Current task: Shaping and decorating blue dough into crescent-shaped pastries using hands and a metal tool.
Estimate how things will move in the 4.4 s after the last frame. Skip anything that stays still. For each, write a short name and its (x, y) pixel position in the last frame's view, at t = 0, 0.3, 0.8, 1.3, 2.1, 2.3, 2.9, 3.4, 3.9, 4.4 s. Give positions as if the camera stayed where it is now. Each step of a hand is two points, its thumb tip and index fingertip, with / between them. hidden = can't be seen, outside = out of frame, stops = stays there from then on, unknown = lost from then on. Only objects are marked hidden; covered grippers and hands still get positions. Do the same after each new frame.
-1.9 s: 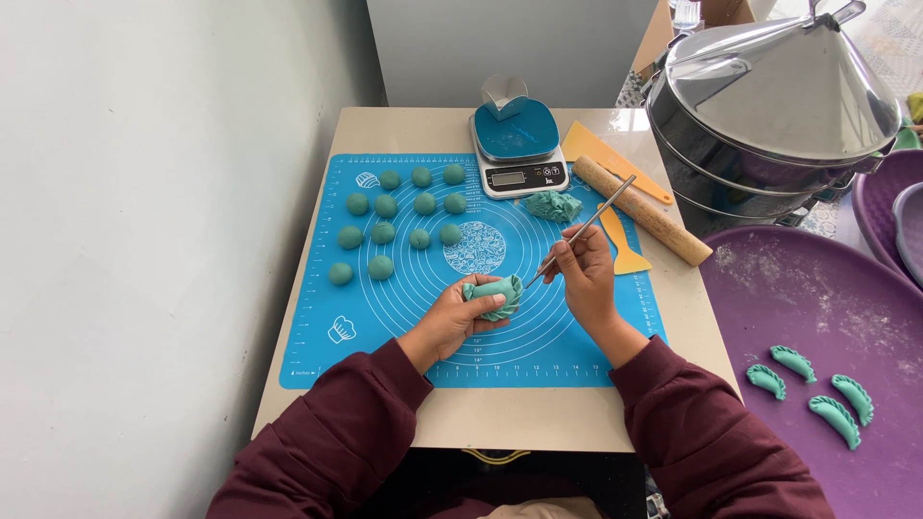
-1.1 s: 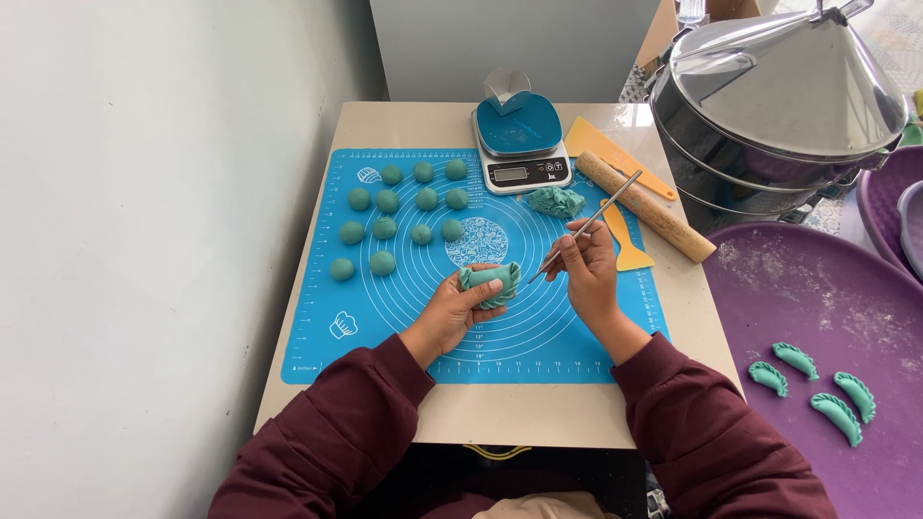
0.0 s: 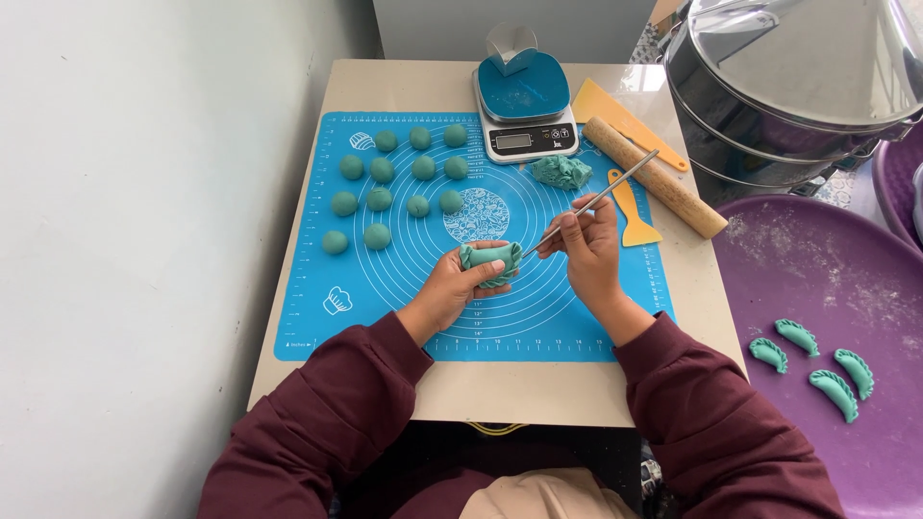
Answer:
thin metal sculpting tool: (588, 205) (583, 206) (593, 210) (579, 211) stops
right hand: (570, 215)/(574, 204) (559, 218)/(565, 210) (579, 212)/(580, 208) (557, 219)/(562, 214) (553, 226)/(560, 223) (550, 225)/(557, 221) (558, 224)/(562, 220) (552, 225)/(557, 221) (550, 226)/(555, 222) (556, 226)/(559, 215)

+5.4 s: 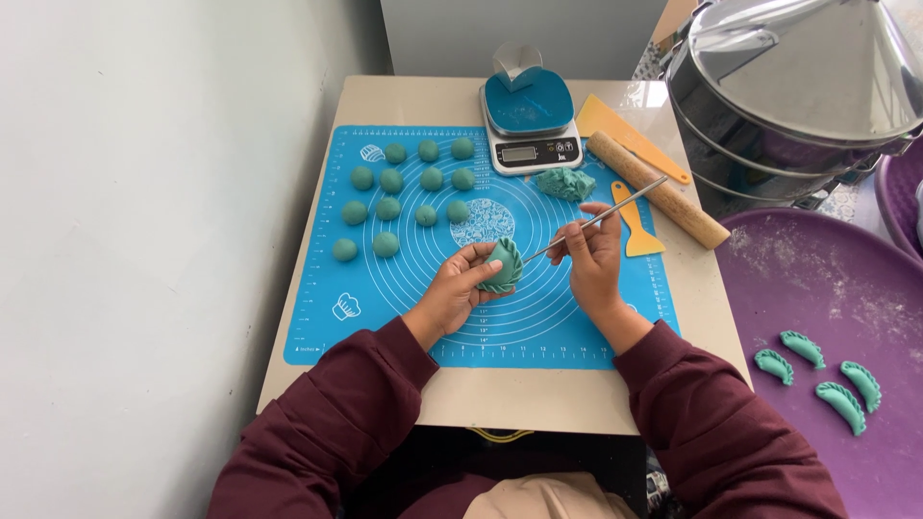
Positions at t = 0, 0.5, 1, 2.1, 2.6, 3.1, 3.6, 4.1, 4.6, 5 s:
crescent-shaped blue dough pastry: (500, 267) (515, 286) (518, 299) (499, 274) (485, 278) (481, 282) (486, 281) (484, 281) (489, 304) (490, 302)
thin metal sculpting tool: (594, 221) (598, 218) (587, 218) (569, 233) (568, 264) (531, 275) (541, 274) (542, 276) (567, 278) (562, 268)
left hand: (498, 263)/(502, 248) (517, 288)/(523, 264) (520, 293)/(533, 276) (511, 280)/(498, 245) (492, 275)/(473, 262) (493, 282)/(468, 278) (495, 282)/(495, 269) (494, 286)/(493, 276) (506, 295)/(502, 271) (499, 279)/(495, 279)
right hand: (574, 226)/(582, 208) (572, 227)/(583, 202) (564, 231)/(567, 209) (578, 230)/(559, 227) (544, 267)/(531, 274) (514, 278)/(516, 285) (522, 279)/(523, 284) (523, 277)/(520, 286) (552, 277)/(540, 285) (543, 267)/(534, 278)

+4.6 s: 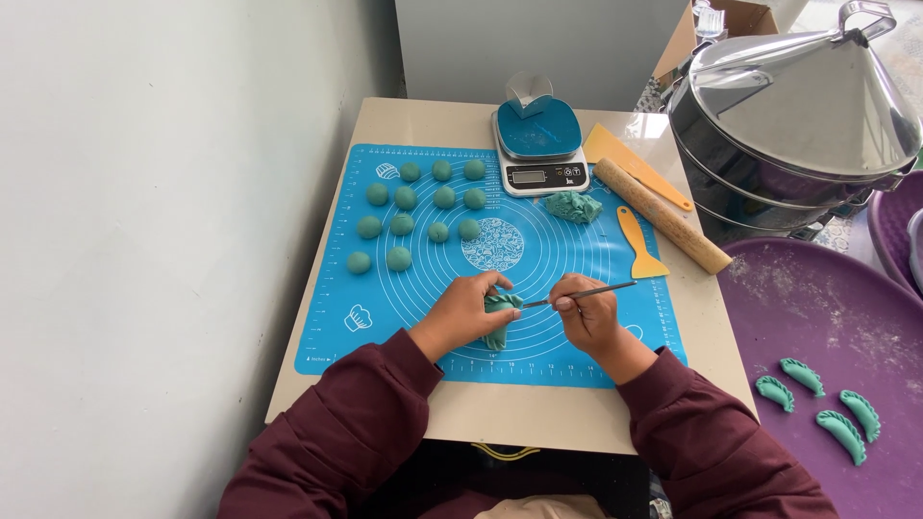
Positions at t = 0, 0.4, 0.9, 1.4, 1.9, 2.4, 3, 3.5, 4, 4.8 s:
crescent-shaped blue dough pastry: (498, 320) (497, 319) (493, 323) (492, 321) (492, 321) (493, 321) (494, 325) (500, 329) (508, 302) (528, 309)
thin metal sculpting tool: (575, 296) (576, 287) (568, 289) (555, 280) (542, 279) (551, 270) (566, 280) (569, 262) (581, 261) (581, 261)
left hand: (514, 312)/(510, 288) (507, 296)/(502, 296) (505, 299)/(501, 302) (499, 291)/(500, 298) (499, 292)/(498, 295) (493, 294)/(493, 298) (500, 306)/(500, 297) (508, 344)/(520, 304) (514, 316)/(517, 247) (472, 337)/(447, 262)
right hand: (561, 295)/(548, 302) (552, 285)/(543, 295) (545, 284)/(535, 293) (547, 282)/(535, 294) (534, 288)/(527, 300) (546, 280)/(534, 293) (546, 278)/(532, 292) (555, 262)/(564, 273) (513, 315)/(514, 259) (524, 311)/(519, 284)

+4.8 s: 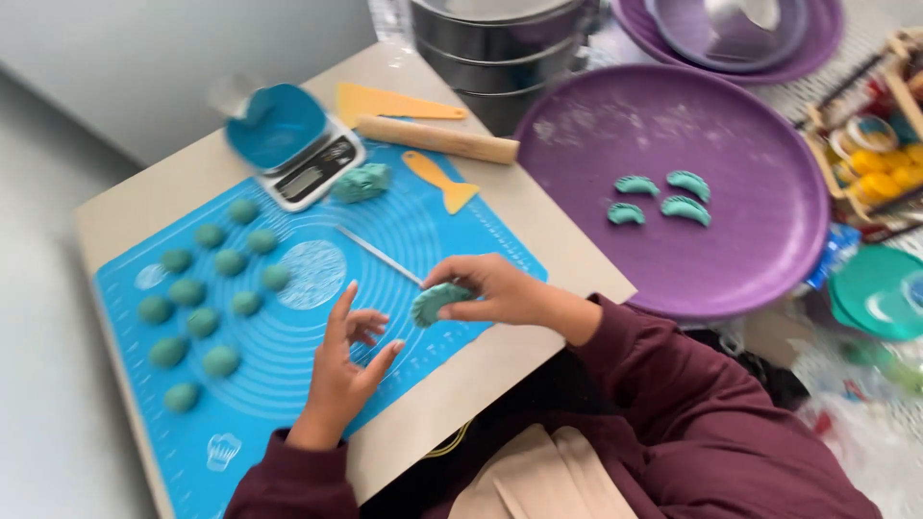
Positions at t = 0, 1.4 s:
crescent-shaped blue dough pastry: (440, 303) (726, 312)
left hand: (399, 346)/(349, 283) (399, 339)/(404, 309)
right hand: (437, 307)/(424, 282) (732, 292)/(740, 290)

